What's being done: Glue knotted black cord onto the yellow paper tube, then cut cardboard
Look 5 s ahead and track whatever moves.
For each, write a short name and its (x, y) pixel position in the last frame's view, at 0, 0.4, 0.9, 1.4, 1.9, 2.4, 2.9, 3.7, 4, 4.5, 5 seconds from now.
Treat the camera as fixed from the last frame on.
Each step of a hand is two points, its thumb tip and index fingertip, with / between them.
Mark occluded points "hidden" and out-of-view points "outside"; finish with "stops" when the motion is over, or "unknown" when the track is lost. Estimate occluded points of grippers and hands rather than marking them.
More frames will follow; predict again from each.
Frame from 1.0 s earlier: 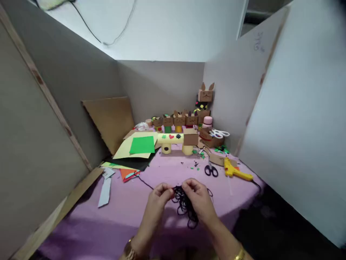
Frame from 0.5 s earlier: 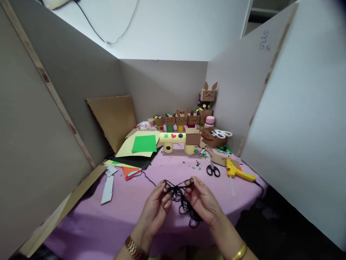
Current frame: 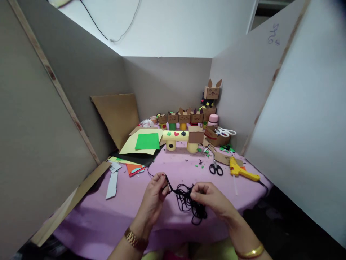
tangled black cord: (190, 201) (194, 197) (185, 191) (186, 202) (186, 198) (186, 200) (195, 198) stops
left hand: (167, 174)/(165, 178) (160, 173)/(157, 174) (167, 175)/(164, 176) (165, 175)/(161, 176) (177, 183)/(177, 183) (166, 181)/(166, 187) (145, 176)/(145, 176) (146, 164)/(147, 163) (144, 163)/(146, 161) (160, 180)/(164, 170) (181, 186)/(180, 192)
right hand: (192, 195)/(196, 196) (205, 175)/(208, 180) (176, 194)/(175, 184) (180, 185)/(177, 189) (184, 179)/(184, 183) (188, 179)/(190, 183) (206, 169)/(204, 173) (200, 169)/(198, 169) (189, 185)/(189, 179) (186, 183)/(186, 184) (195, 174)/(195, 169)

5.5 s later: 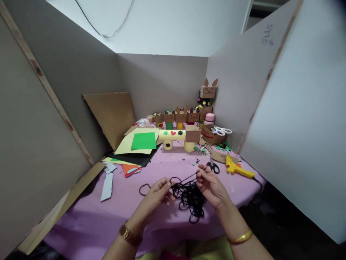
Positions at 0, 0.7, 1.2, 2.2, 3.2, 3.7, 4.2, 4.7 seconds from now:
left hand: (175, 182)/(174, 188) (161, 181)/(161, 186) (154, 176)/(153, 180) (159, 178)/(157, 168) (171, 180)/(174, 186) (173, 178)/(178, 182) (174, 182)/(176, 188) (170, 182)/(171, 187)
right hand: (199, 172)/(201, 167) (208, 167)/(210, 166) (205, 169)/(208, 167) (187, 184)/(190, 188) (211, 162)/(210, 164) (197, 167)/(196, 159) (214, 152)/(213, 156) (255, 128)/(254, 131)

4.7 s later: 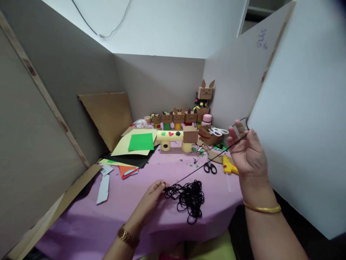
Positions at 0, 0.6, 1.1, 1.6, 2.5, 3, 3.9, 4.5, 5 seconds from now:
tangled black cord: (190, 197) (189, 199) (187, 199) (190, 199) (186, 190) (194, 178) (193, 183) stops
left hand: (168, 183)/(169, 188) (161, 176)/(166, 183) (155, 178)/(154, 176) (168, 181)/(162, 157) (127, 170)/(125, 172) (180, 190)/(180, 199) (173, 187)/(175, 193) (179, 190)/(181, 195) (165, 181)/(165, 187)
right hand: (251, 129)/(250, 132) (257, 115)/(254, 120) (335, 109)/(337, 117) (172, 174)/(176, 181) (195, 177)/(191, 177) (182, 191)/(175, 195) (213, 207)/(205, 189) (183, 207)/(182, 221) (176, 238)/(175, 245)

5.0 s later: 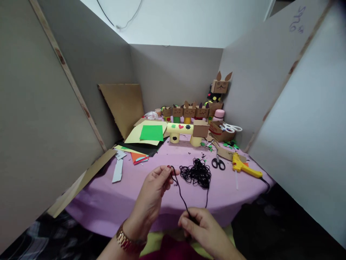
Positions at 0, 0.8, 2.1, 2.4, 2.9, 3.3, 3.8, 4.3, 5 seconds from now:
left hand: (173, 167)/(172, 173) (181, 175)/(181, 186) (177, 172)/(177, 180) (174, 173)/(174, 181) (177, 175)/(172, 183) (172, 173)/(162, 173) (176, 176)/(166, 174) (177, 178)/(177, 175) (178, 181)/(177, 189)
right hand: (180, 219)/(178, 225) (185, 186)/(179, 194) (178, 197)/(177, 211) (184, 194)/(185, 210) (181, 200)/(184, 217) (176, 208)/(178, 227) (186, 193)/(182, 180) (179, 195)/(180, 205) (180, 198)/(177, 207)

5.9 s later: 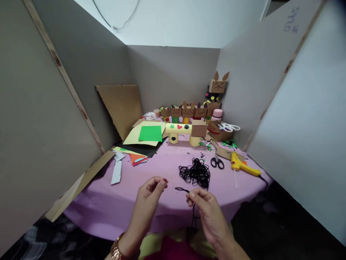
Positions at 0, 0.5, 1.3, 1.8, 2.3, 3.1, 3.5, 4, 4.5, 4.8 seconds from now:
left hand: (167, 181)/(167, 187) (184, 195)/(186, 201) (186, 198)/(188, 198) (184, 199)/(185, 202) (187, 195)/(187, 199) (192, 203)/(189, 210) (189, 201)/(189, 202) (184, 193)/(185, 192) (178, 189)/(175, 188) (178, 189)/(175, 189)
right hand: (189, 192)/(188, 200) (187, 195)/(186, 204) (188, 194)/(186, 200) (187, 194)/(187, 206) (191, 192)/(189, 198) (191, 188)/(191, 196) (194, 186)/(192, 190) (183, 201)/(181, 211) (186, 208)/(188, 219) (186, 208)/(191, 215)

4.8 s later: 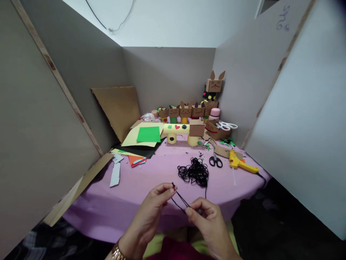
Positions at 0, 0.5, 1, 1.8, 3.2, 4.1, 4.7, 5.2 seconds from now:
left hand: (176, 189)/(173, 189) (175, 189)/(176, 190) (189, 205)/(192, 210) (184, 198)/(184, 198) (181, 195)/(180, 199) (180, 190)/(180, 193) (183, 191)/(183, 194) (180, 192)/(181, 195)
right hand: (184, 208)/(189, 215) (191, 200)/(190, 209) (187, 189)/(187, 198) (200, 181)/(196, 181) (196, 190)/(190, 186) (182, 197)/(182, 207) (181, 199)/(181, 211) (186, 193)/(179, 189)

